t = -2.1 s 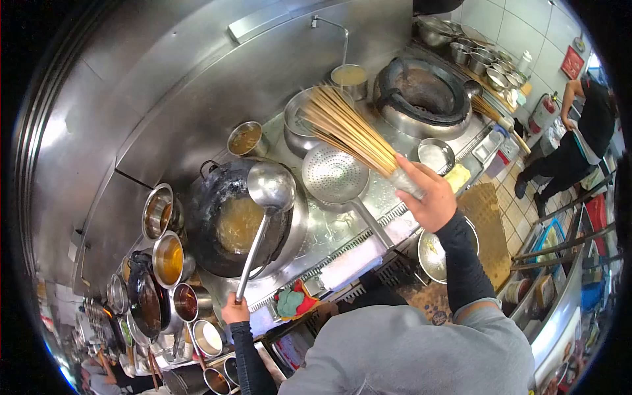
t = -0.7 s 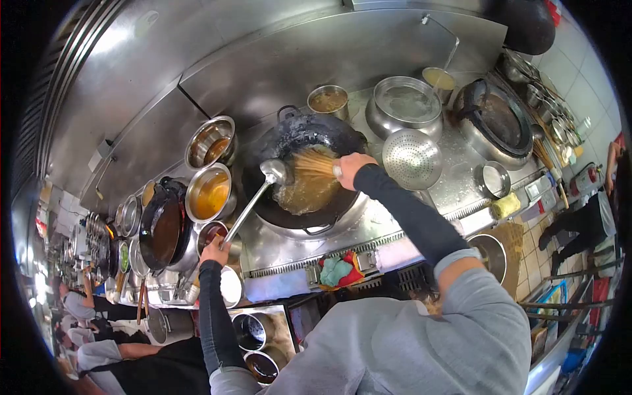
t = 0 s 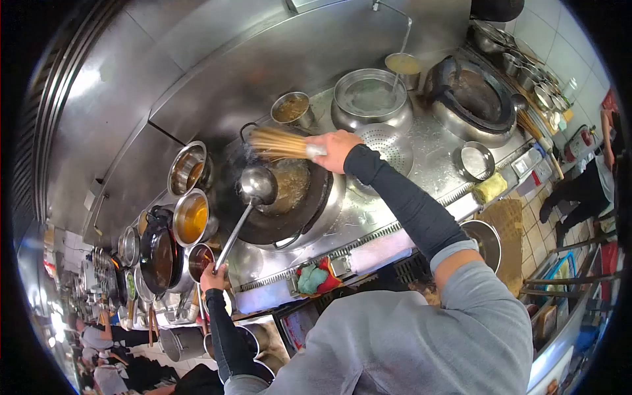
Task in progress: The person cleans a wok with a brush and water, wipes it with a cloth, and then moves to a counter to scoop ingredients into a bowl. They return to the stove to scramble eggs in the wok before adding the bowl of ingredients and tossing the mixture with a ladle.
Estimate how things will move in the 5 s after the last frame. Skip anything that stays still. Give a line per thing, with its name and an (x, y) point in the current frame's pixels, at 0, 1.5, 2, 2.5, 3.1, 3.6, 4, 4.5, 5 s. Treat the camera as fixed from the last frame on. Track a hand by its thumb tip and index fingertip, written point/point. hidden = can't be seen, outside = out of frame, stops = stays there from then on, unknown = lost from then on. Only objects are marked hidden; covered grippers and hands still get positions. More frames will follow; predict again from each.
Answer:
bamboo wok brush: (284, 145) (481, 176) (392, 159) (257, 210) (252, 181) (254, 167) (240, 169) (258, 180) (251, 182)
long steel ladle with wooden grip: (256, 190) (381, 174) (391, 170) stops
left hand: (224, 265)/(214, 264) (433, 263)/(443, 259) (390, 244)/(394, 232) (291, 241)/(287, 242) (285, 246)/(280, 247) (282, 247)/(277, 249) stops
right hand: (319, 159)/(314, 150) (479, 220)/(489, 202) (404, 202)/(409, 176) (277, 208)/(271, 199) (270, 188)/(273, 180) (267, 175)/(271, 167) (251, 183)/(254, 171) (272, 188)/(276, 181) (261, 189)/(264, 178)

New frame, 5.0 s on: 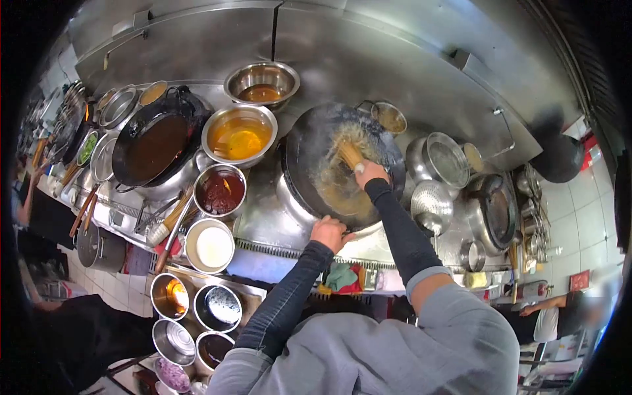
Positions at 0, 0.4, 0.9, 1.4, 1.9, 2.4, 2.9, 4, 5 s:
bamboo wok brush: (351, 156) (359, 151) (352, 148) (329, 139) (360, 147) (370, 148) (393, 177) (429, 261) (464, 281)
large black wok with loop handles: (344, 166) (348, 167) (354, 167) (359, 167) (351, 167) (350, 166) (347, 165) (351, 170) (363, 184)
left hand: (353, 236)/(341, 233) (354, 236)/(341, 233) (354, 233)/(339, 235) (356, 235)/(343, 233) (353, 234)/(341, 233) (355, 235)/(342, 233) (353, 234)/(340, 232) (308, 208)/(310, 212) (308, 219)/(304, 228)
right hand: (358, 170)/(363, 163) (363, 169)/(369, 168) (358, 171)/(364, 168) (330, 161)/(336, 154) (368, 169)/(372, 165) (376, 168)/(380, 168) (406, 191)/(408, 191) (421, 270)/(413, 266) (451, 296)/(444, 289)

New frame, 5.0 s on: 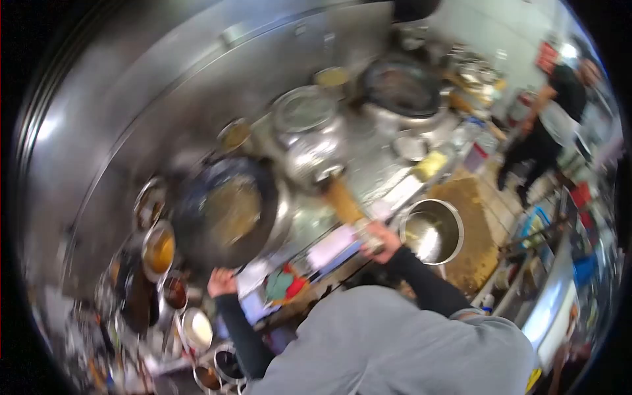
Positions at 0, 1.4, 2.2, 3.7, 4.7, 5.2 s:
bamboo wok brush: (349, 209) (247, 222) (309, 217) (316, 216) stops
long steel ladle with wooden grip: (329, 175) (329, 175) (329, 175) (282, 126) (225, 225) (220, 213)
left hand: (216, 269)/(217, 277) (152, 232)/(153, 243) (219, 265)/(223, 272) (253, 245)/(252, 241) (268, 267)/(246, 249) (269, 268)/(257, 254)
right hand: (371, 226)/(362, 224) (275, 247)/(266, 228) (325, 232)/(322, 222) (312, 120)/(312, 120) (303, 226)/(294, 234) (257, 242)/(252, 247)

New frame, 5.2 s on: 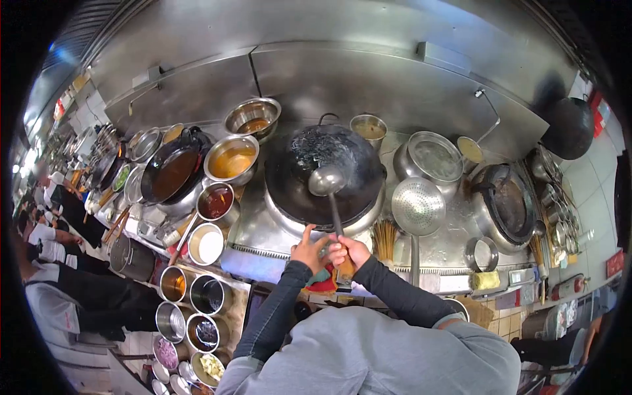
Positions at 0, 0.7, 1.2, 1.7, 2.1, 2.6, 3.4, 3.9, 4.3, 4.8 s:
long steel ladle with wooden grip: (327, 183) (437, 160) (435, 124) (440, 165) (454, 170) (456, 173) (452, 187) (453, 223) (466, 227) (438, 213)
perforated steel strainer with handle: (418, 206) (418, 206) (418, 206) (418, 206) (418, 206) (410, 216) (421, 223) (433, 205) (442, 225) (425, 216)
left hand: (326, 258)/(327, 239) (283, 331)/(279, 329) (291, 325)/(289, 329) (407, 296)/(408, 298) (440, 254)/(443, 267) (459, 260)/(462, 267) (426, 265)/(423, 269) (444, 259)/(444, 263) (420, 274)/(415, 273) (421, 271)/(419, 271)
right hand: (340, 233)/(334, 233) (429, 192)/(432, 190) (442, 130)/(443, 131) (459, 186)/(461, 189) (476, 216)/(469, 212) (480, 208)/(474, 206) (487, 236)/(473, 231) (469, 294)/(465, 287) (445, 306)/(451, 295) (434, 307)/(447, 290)

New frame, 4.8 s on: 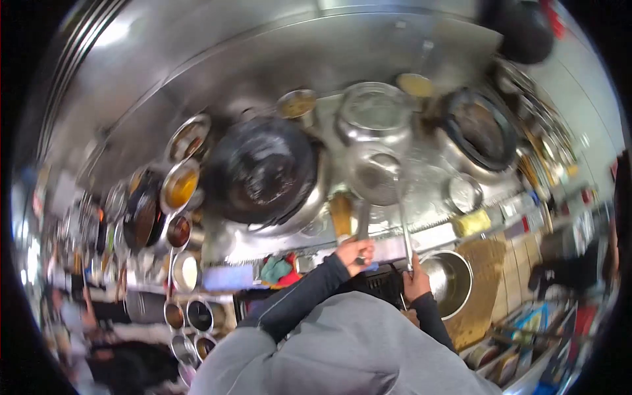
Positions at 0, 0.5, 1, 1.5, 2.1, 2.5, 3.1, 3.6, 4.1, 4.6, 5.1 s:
bamboo wok brush: (342, 217) (342, 217) (335, 220) (291, 195) (259, 194) (246, 180) (328, 152) (327, 185) (274, 196) (282, 141) (264, 80)
long steel ladle with wooden grip: (387, 167) (373, 172) stops
large black wok with loop handles: (261, 171) (261, 171) (261, 171) (261, 171) (255, 175) (254, 174) (256, 175) (247, 170) (252, 170) (247, 187) (248, 176)
perforated steel strainer with handle: (375, 175) (366, 169) (363, 160) stops
green cloth: (275, 269) (275, 269) (282, 266) (251, 238) (246, 229) (239, 229) (236, 236) (200, 210) (180, 207) (198, 235) (251, 229)
left hand: (371, 242)/(369, 243) (381, 248)/(383, 253) (283, 279)/(271, 258) (232, 226)/(252, 229) (251, 223)/(253, 224) (242, 221)/(245, 224) (240, 234)/(240, 234) (209, 211)/(209, 212) (187, 215)/(177, 196) (206, 235)/(202, 231) (252, 221)/(256, 223)
right hand: (407, 274)/(417, 251) (393, 263)/(396, 242) (332, 254)/(343, 238) (309, 234)/(305, 205) (273, 196)/(270, 186) (259, 187)/(264, 182) (335, 176)/(344, 160) (345, 220)/(351, 202) (290, 229)/(291, 209) (302, 175)/(301, 153) (266, 107)/(272, 98)

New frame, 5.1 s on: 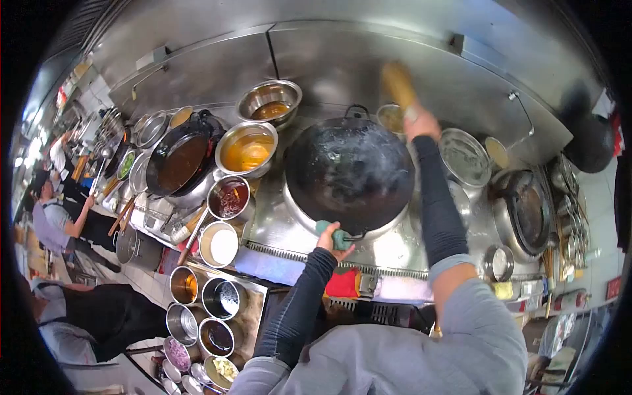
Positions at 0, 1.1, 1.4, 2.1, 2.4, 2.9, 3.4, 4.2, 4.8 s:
bamboo wok brush: (401, 89) (378, 145) (387, 180) (393, 128) (357, 196) (331, 202) (444, 232) (405, 249) (405, 249)
green cloth: (333, 233) (332, 231) (333, 230) (330, 229) (331, 231) (332, 232) (329, 263) (332, 260) (318, 263)
left hand: (339, 226)/(340, 229) (336, 226)/(337, 230) (338, 226)/(338, 229) (336, 224)/(336, 228) (337, 225)/(337, 227) (338, 225)/(338, 228) (333, 251)/(344, 265) (338, 292)/(346, 269) (362, 311)/(366, 301)
right hand: (405, 121)/(412, 115) (381, 168)/(387, 167) (382, 199)/(383, 191) (394, 156)/(401, 155) (372, 201)/(371, 191) (357, 208)/(354, 194) (446, 259)/(455, 250) (382, 370)/(385, 365) outside

